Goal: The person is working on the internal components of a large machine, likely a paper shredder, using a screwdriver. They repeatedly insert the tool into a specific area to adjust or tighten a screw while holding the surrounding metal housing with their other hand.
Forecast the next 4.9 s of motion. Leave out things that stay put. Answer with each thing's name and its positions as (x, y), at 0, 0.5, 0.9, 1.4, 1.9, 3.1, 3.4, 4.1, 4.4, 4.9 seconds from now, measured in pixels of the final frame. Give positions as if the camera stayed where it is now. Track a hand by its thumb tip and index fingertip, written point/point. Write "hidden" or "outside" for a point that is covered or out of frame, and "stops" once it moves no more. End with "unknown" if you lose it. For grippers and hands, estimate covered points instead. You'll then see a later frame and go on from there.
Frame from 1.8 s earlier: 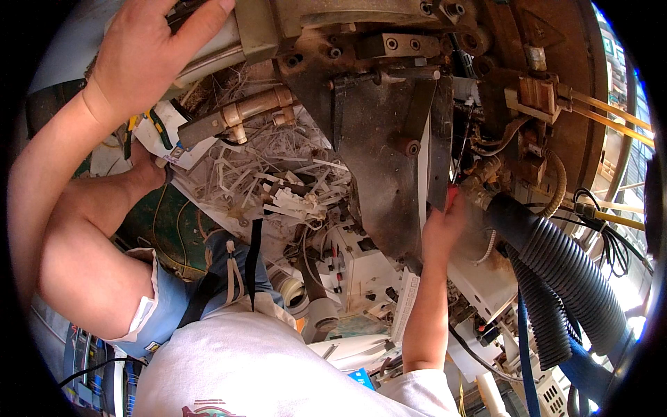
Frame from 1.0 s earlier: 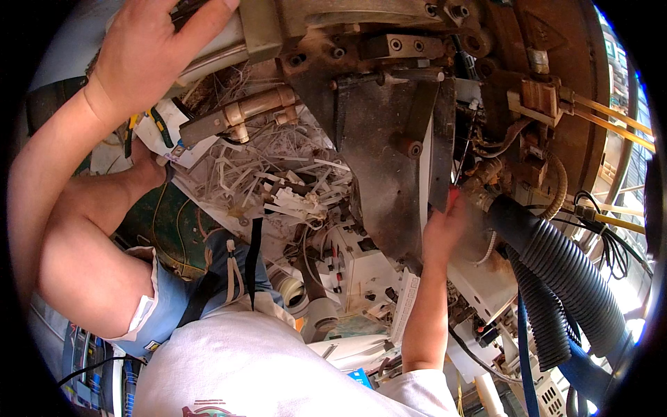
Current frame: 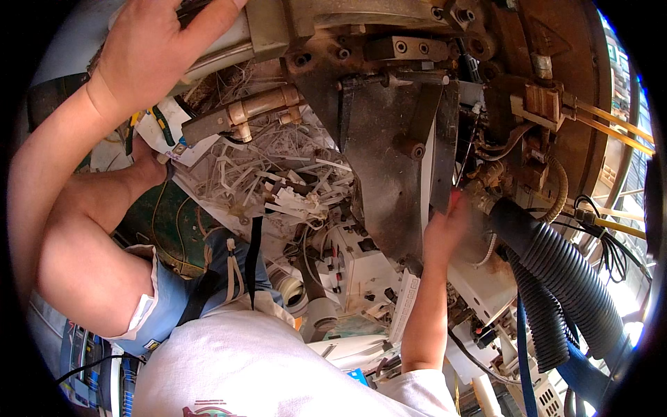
red-handled screwdriver: (456, 191) (456, 192) (457, 192) (457, 192) (456, 192) (454, 193) (450, 203) (382, 307) (310, 282) (305, 240)
left hand: (211, 1)/outside outside outside unknown
right hand: (446, 192)/(444, 189) (446, 193)/(444, 191) (447, 193)/(444, 190) (447, 193)/(445, 191) (447, 192)/(444, 191) (445, 196)/(443, 194) (442, 208)/(440, 210) (361, 317)/(364, 312) (304, 289)/(304, 288) (301, 250)/(313, 236)

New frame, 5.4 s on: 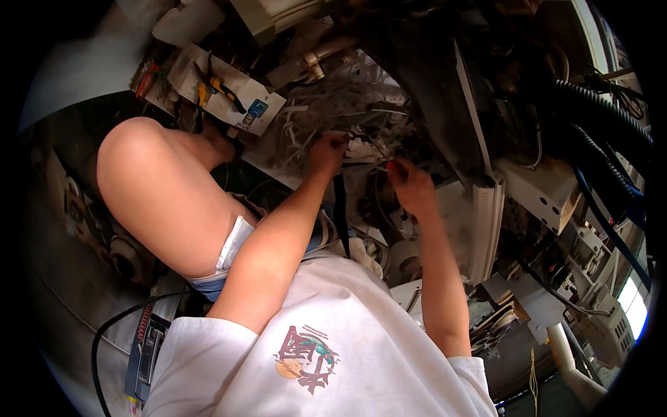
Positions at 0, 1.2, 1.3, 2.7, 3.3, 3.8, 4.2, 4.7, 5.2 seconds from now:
red-handled screwdriver: (390, 166) (402, 163) (396, 167) (393, 178) (378, 189) (378, 184) (391, 191) (420, 228) (443, 259)
left hand: (344, 144)/(340, 139) (342, 146)/(338, 143) (342, 146)/(338, 143) (343, 145)/(340, 141) (337, 145)/(332, 141) (346, 149)/(344, 150) (342, 146)/(341, 146) (395, 174)/(406, 162) (396, 209)/(388, 198)
right hand: (392, 168)/(397, 161) (407, 171)/(407, 162) (403, 174)/(403, 164) (403, 195)/(399, 179) (382, 196)/(382, 188) (384, 194)/(386, 180) (396, 196)/(394, 193) (435, 237)/(416, 225) (457, 272)/(447, 252)

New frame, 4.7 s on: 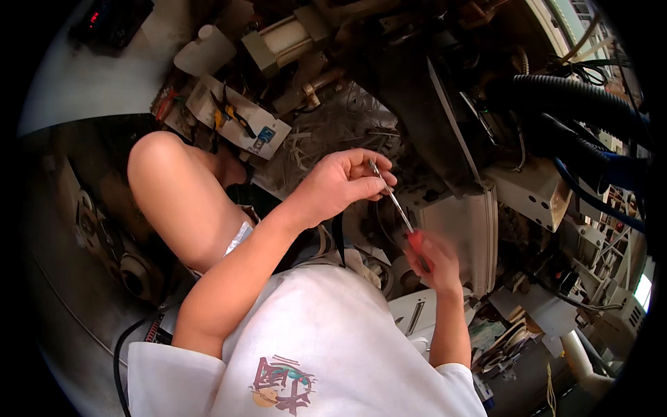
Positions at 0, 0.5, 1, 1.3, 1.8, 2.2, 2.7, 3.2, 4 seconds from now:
red-handled screwdriver: (413, 234) (434, 257) (476, 245) (497, 186) (477, 114) stops
left hand: (380, 179)/(390, 169) (376, 201)/(370, 194) (354, 138)/(347, 153) (373, 169)/(367, 160) (325, 11)/outside (322, 14)/outside stops
right hand: (426, 240)/(410, 232) (448, 269)/(438, 251) (484, 253)/(474, 245) (498, 188)/(493, 191) (472, 119)/(473, 124) (472, 121)/(474, 123) (471, 120)/(472, 118) stops

